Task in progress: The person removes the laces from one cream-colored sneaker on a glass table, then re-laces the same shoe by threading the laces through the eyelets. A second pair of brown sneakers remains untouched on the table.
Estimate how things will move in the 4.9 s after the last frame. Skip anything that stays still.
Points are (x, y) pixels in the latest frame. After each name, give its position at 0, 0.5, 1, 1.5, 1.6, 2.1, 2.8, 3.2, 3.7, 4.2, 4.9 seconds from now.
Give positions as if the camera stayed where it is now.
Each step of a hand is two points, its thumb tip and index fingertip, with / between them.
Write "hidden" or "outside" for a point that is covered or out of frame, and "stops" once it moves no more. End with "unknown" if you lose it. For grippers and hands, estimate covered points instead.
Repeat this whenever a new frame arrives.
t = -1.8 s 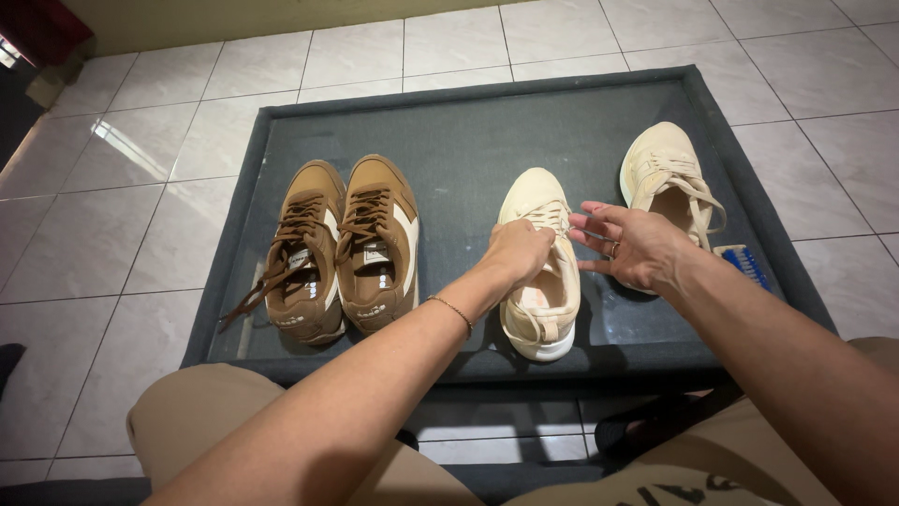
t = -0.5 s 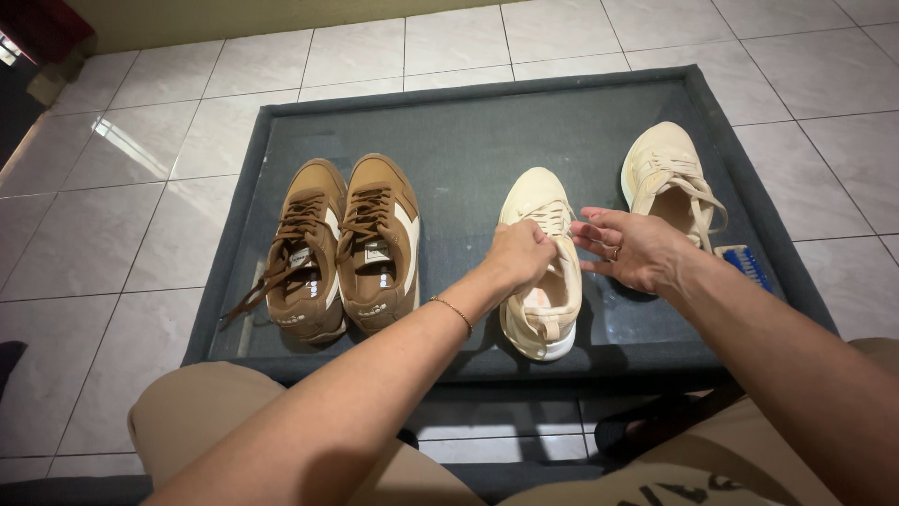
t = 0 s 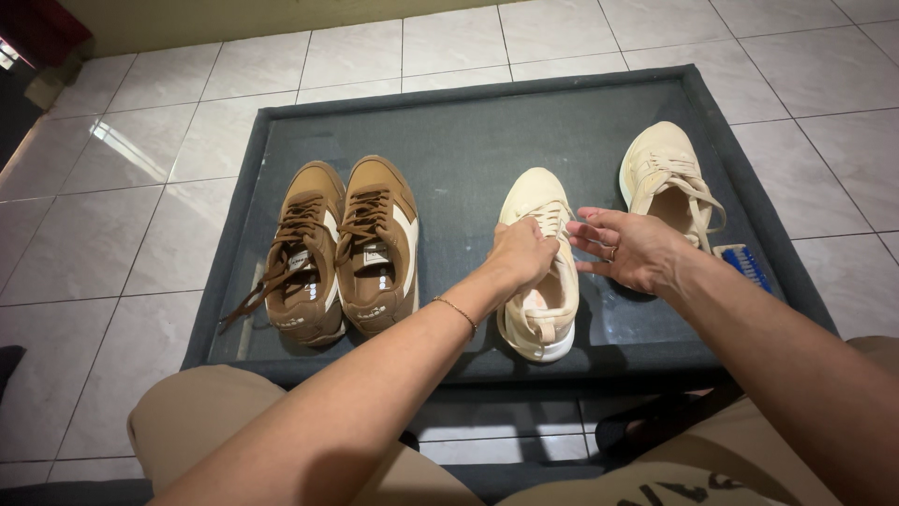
cream shoelace: (548, 221) (551, 223) (552, 222) (551, 221) (550, 221) (550, 222) (549, 225) (546, 234) (517, 245) (492, 258) (456, 242)
left hand: (555, 244)/(543, 248) (553, 241)/(544, 249) (555, 247)/(544, 252) (559, 244)/(543, 251) (558, 243)/(542, 253) (555, 244)/(542, 256) (549, 245)/(542, 257) (533, 238)/(533, 254) (514, 222)/(516, 230) (479, 170)/(485, 180) (356, 49)/(373, 40)
right hand: (588, 216)/(577, 216) (561, 263)/(568, 222) (558, 260)/(567, 236) (563, 251)/(566, 233) (564, 250)/(568, 231) (564, 254)/(569, 233) (562, 257)/(568, 236) (563, 255)/(568, 235) (565, 255)/(569, 236) (564, 258)/(567, 237) (564, 263)/(568, 238)

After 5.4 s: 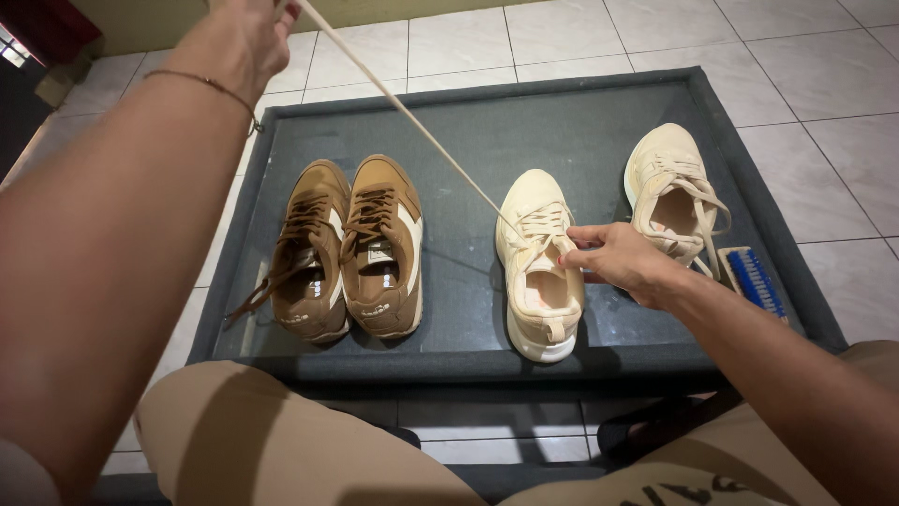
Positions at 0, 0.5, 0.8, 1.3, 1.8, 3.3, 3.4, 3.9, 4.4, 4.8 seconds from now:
cream shoelace: (449, 160) (458, 203) (477, 226) (505, 232) (517, 231) (527, 211) (524, 215) (504, 231) (507, 226) (526, 229)
left hand: outside (352, 38)/(358, 28) (430, 114)/(446, 102) (494, 223)/(507, 216) (511, 255)/(508, 246) (512, 113)/(479, 142) (500, 110)/(466, 140) (485, 162)/(472, 163) (549, 253)/(524, 247) (543, 262)/(516, 254)
right hand: (561, 263)/(569, 236) (561, 262)/(567, 237) (561, 262)/(567, 237) (557, 258)/(565, 217) (548, 252)/(538, 240) (583, 257)/(564, 236) (582, 255)/(562, 235) (559, 255)/(558, 240) (553, 260)/(558, 235) (560, 250)/(558, 267)

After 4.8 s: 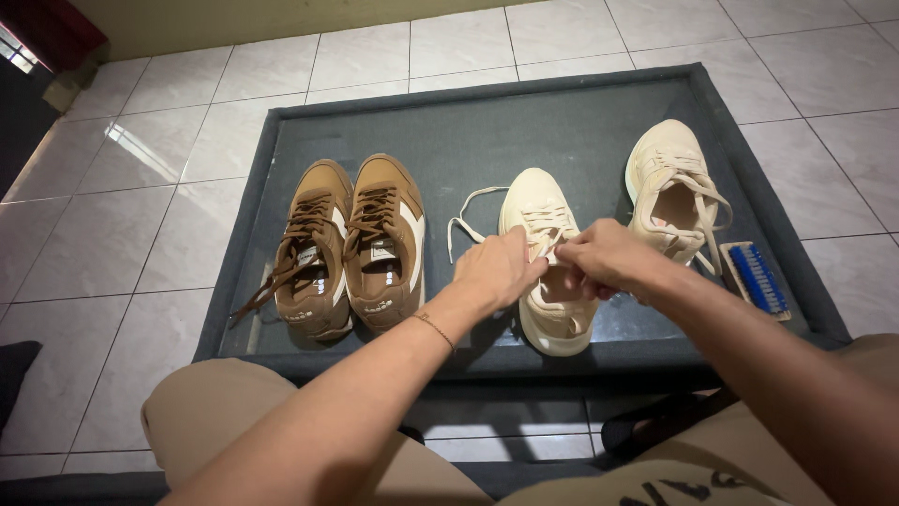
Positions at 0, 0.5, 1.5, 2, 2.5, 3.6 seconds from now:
right hand: (560, 249)/(559, 266) (555, 233)/(548, 252) (553, 236)/(547, 241) (557, 233)/(552, 238) (550, 233)/(546, 236) (563, 227)/(569, 235)

